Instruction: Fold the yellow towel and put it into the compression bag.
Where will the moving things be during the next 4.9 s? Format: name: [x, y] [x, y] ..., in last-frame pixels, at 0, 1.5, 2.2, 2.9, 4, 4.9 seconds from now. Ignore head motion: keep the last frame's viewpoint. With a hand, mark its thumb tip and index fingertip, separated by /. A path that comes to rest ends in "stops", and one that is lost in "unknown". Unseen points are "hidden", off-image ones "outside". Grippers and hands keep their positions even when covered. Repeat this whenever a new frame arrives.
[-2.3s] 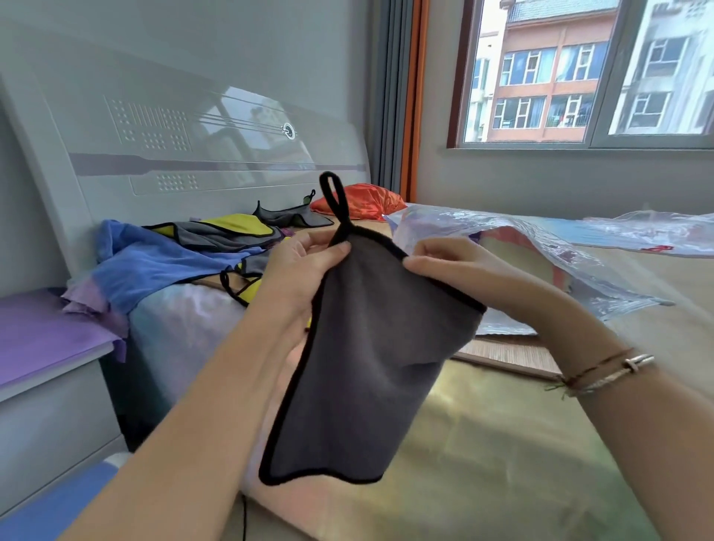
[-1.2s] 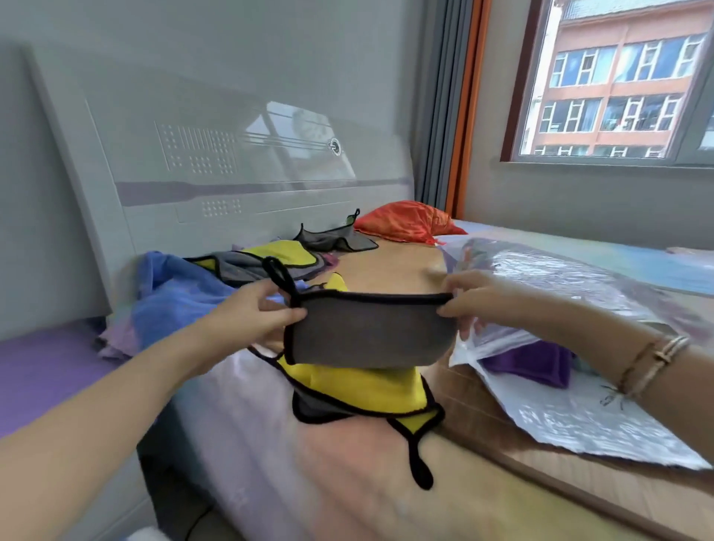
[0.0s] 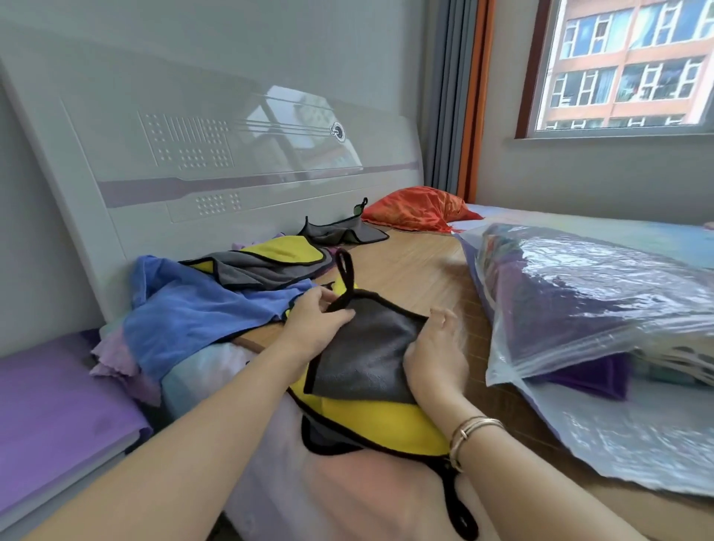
grey and yellow towel: [366, 351] [665, 347] [702, 352] [696, 335] outside outside
grey and yellow towel: [374, 422] [374, 422] [374, 422] [374, 422] [359, 394] [397, 412]
clear plastic compression bag: [597, 323] [678, 361] [684, 380] outside hidden hidden
left hand: [354, 310]/[342, 304] [667, 441]/[641, 411] [690, 451]/[639, 402] [678, 443]/[648, 410] [359, 432]/[336, 403] [371, 421]/[363, 396]
right hand: [420, 339]/[435, 307] outside [612, 364]/[638, 317] [618, 363]/[639, 318] [454, 403]/[439, 406] [437, 445]/[442, 369]

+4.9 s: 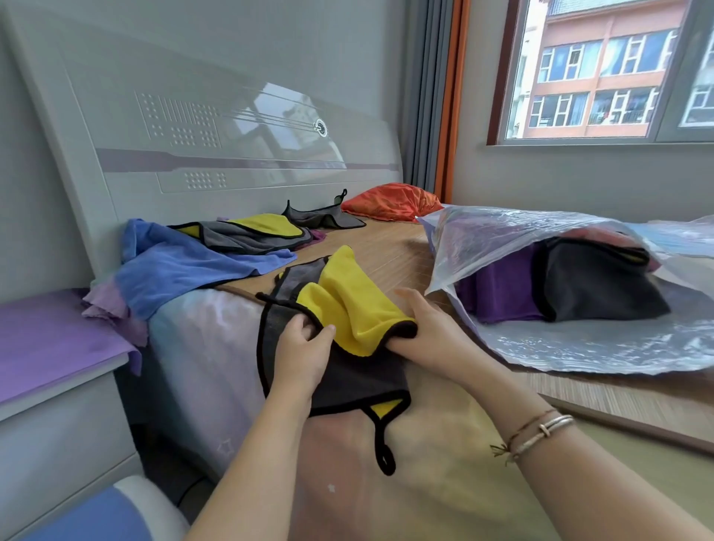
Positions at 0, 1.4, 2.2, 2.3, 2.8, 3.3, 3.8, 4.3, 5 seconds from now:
grey and yellow towel: [348, 303] [463, 246] [482, 363] [512, 366] [487, 437] [449, 393] [533, 464] [469, 407] [523, 451]
grey and yellow towel: [340, 379] [328, 357] [351, 360] stops
left hand: [331, 325]/[326, 311] [352, 316]/[332, 297] [488, 280]/[516, 281] [495, 285]/[534, 270] [468, 271]/[473, 269] [376, 237]/[387, 248] [507, 308]/[527, 316] [477, 286]/[504, 330] [465, 310]/[487, 302]
right hand: [382, 337]/[390, 284] [545, 167]/[535, 161] [535, 266]/[540, 254] [573, 222]/[558, 218] [486, 298]/[474, 317] [542, 357]/[541, 362] [525, 329]/[545, 327] [574, 307]/[568, 300] [515, 330]/[502, 321]

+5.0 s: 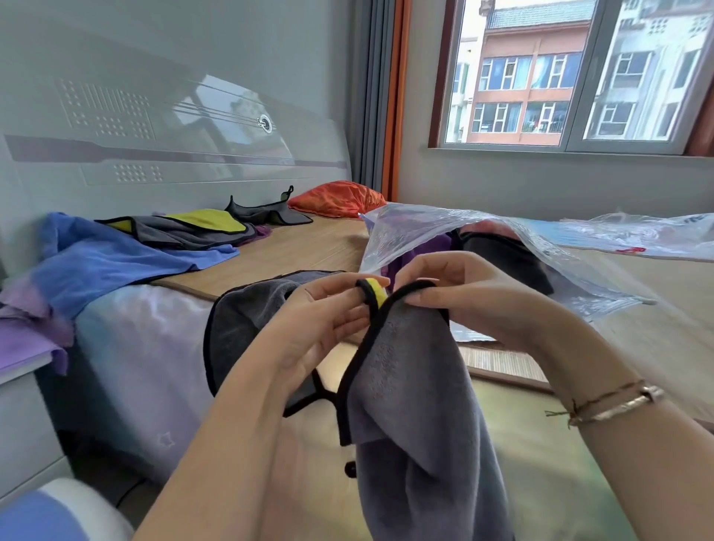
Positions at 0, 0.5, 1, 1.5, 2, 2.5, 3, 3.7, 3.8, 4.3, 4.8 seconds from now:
grey and yellow towel: [418, 402] [409, 407] [409, 409] [388, 405] [404, 414] [283, 311] [264, 142] [265, 281] [264, 290] [265, 281] [308, 238]
left hand: [370, 290]/[388, 283] [379, 292]/[369, 288] [399, 332]/[392, 321] [334, 291]/[319, 282] [295, 311]/[324, 308] [221, 194]/[194, 169] [197, 146]/[196, 92] [226, 262]/[222, 265] [232, 274]/[224, 272] [242, 265]/[234, 268] [314, 192]/[315, 185]
right hand: [406, 303]/[394, 296] [387, 311]/[397, 292] [409, 277]/[406, 265] [452, 261]/[459, 251] [471, 275]/[469, 262] [373, 176]/[382, 181] [328, 122]/[332, 124] [305, 256]/[320, 232] [305, 270]/[318, 257] [311, 273]/[328, 256] [351, 247]/[345, 198]

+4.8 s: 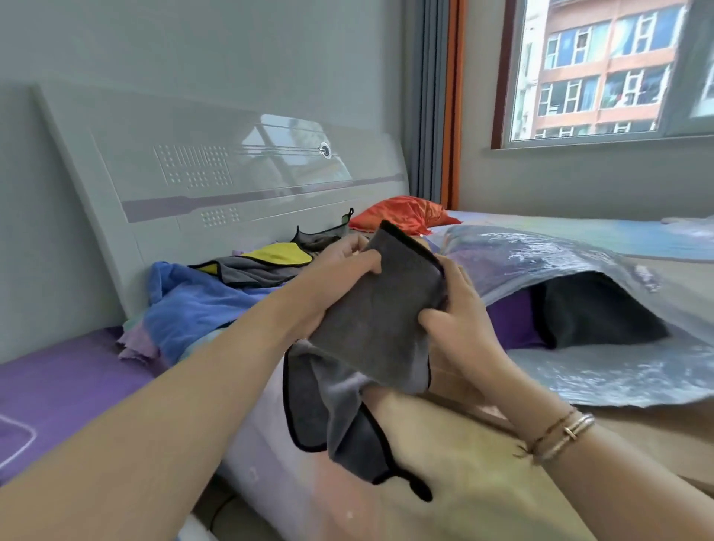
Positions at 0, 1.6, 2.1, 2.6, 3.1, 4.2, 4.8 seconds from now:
grey and yellow towel: [382, 310] [511, 314] [509, 312] [507, 311] [506, 331] stops
grey and yellow towel: [340, 413] [340, 413] [340, 413] [340, 413] [340, 413] [398, 416] [392, 437]
clear plastic compression bag: [569, 301] [581, 305] [549, 303] [558, 306] [570, 321] stops
left hand: [387, 267]/[386, 255] [448, 326]/[422, 332] [445, 330]/[458, 368] [451, 331]/[460, 362] [378, 365]/[370, 371] [355, 370]/[350, 370] [391, 358]/[380, 350]
right hand: [425, 314]/[416, 262] [465, 328]/[472, 297] unknown

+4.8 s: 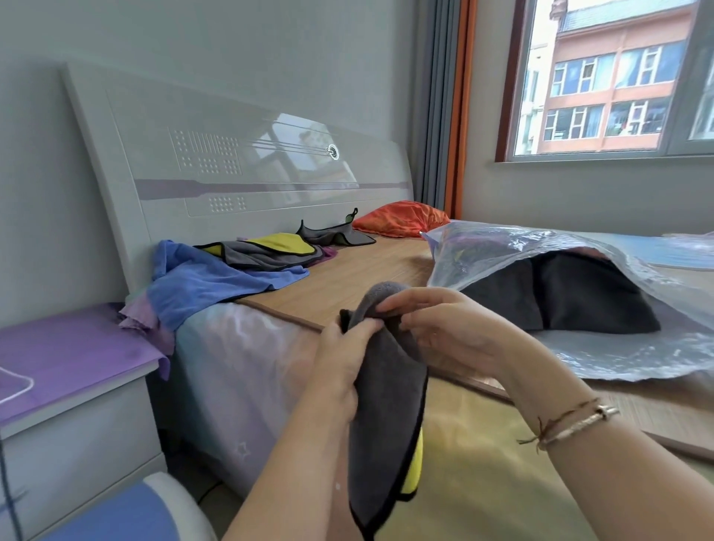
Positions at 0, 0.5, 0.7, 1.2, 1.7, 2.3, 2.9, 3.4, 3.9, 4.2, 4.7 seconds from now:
grey and yellow towel: [385, 402] [387, 390] [393, 381] [461, 350] [502, 365] [482, 345] [466, 398] [507, 409] [597, 399] [608, 374] [573, 370]
left hand: [387, 317]/[377, 312] [375, 302]/[374, 300] [383, 292]/[382, 291] [344, 270]/[345, 275] [365, 244]/[378, 244] [353, 272]/[356, 249] [473, 259]/[471, 264] [472, 314]/[482, 268] [569, 393]/[505, 351] [562, 412]/[514, 380] [478, 340]/[491, 347]
right hand: [402, 327]/[382, 315] [410, 307]/[415, 336] [414, 323]/[410, 338] [609, 221]/[611, 239] [665, 240]/[651, 235] [617, 244]/[622, 246] [490, 296]/[455, 254] [532, 297]/[508, 278] [633, 267]/[632, 281] [669, 265]/[663, 279] [645, 287]/[637, 298]

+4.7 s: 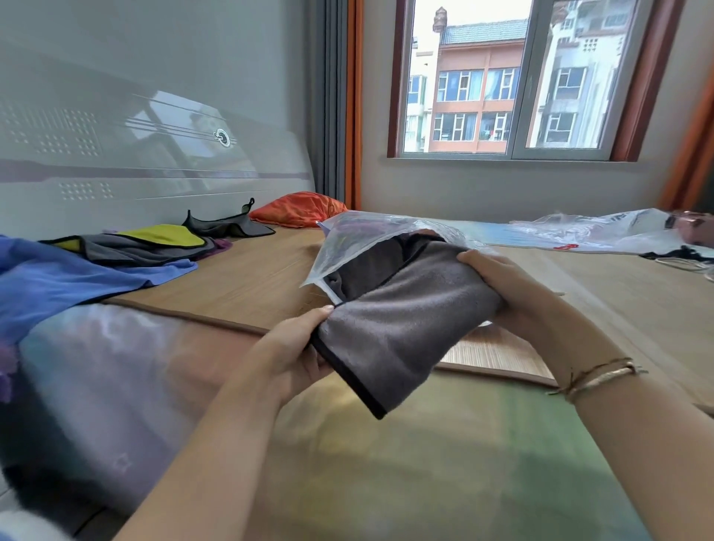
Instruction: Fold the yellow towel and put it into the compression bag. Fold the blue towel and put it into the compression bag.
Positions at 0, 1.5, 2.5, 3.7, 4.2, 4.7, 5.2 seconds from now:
grey and yellow towel: [407, 323] [434, 277] [434, 274] hidden hidden [426, 288] [426, 288]
grey and yellow towel: [139, 244] [139, 244] [139, 244] [139, 244] [184, 260] [266, 258] [268, 258]
blue towel: [61, 281] [61, 281] [61, 281] [65, 277] [109, 282] [174, 279] [189, 284]
lilac cloth: outside outside outside outside [4, 302] [96, 291] [97, 298]
clear plastic compression bag: [390, 245] [390, 245] [413, 270] [424, 267] stops
left hand: [340, 309]/[351, 314] [414, 271]/[382, 250] [395, 310]/[389, 279] [129, 273]/[98, 248] [160, 272]/[169, 268] [229, 275]/[228, 254] [218, 302]/[216, 288]
right hand: [454, 257]/[449, 265] [466, 278]/[468, 285] [404, 288]/[421, 259] [193, 269]/[204, 254] [219, 258]/[232, 254] [259, 270]/[268, 252] [243, 249]/[232, 257]

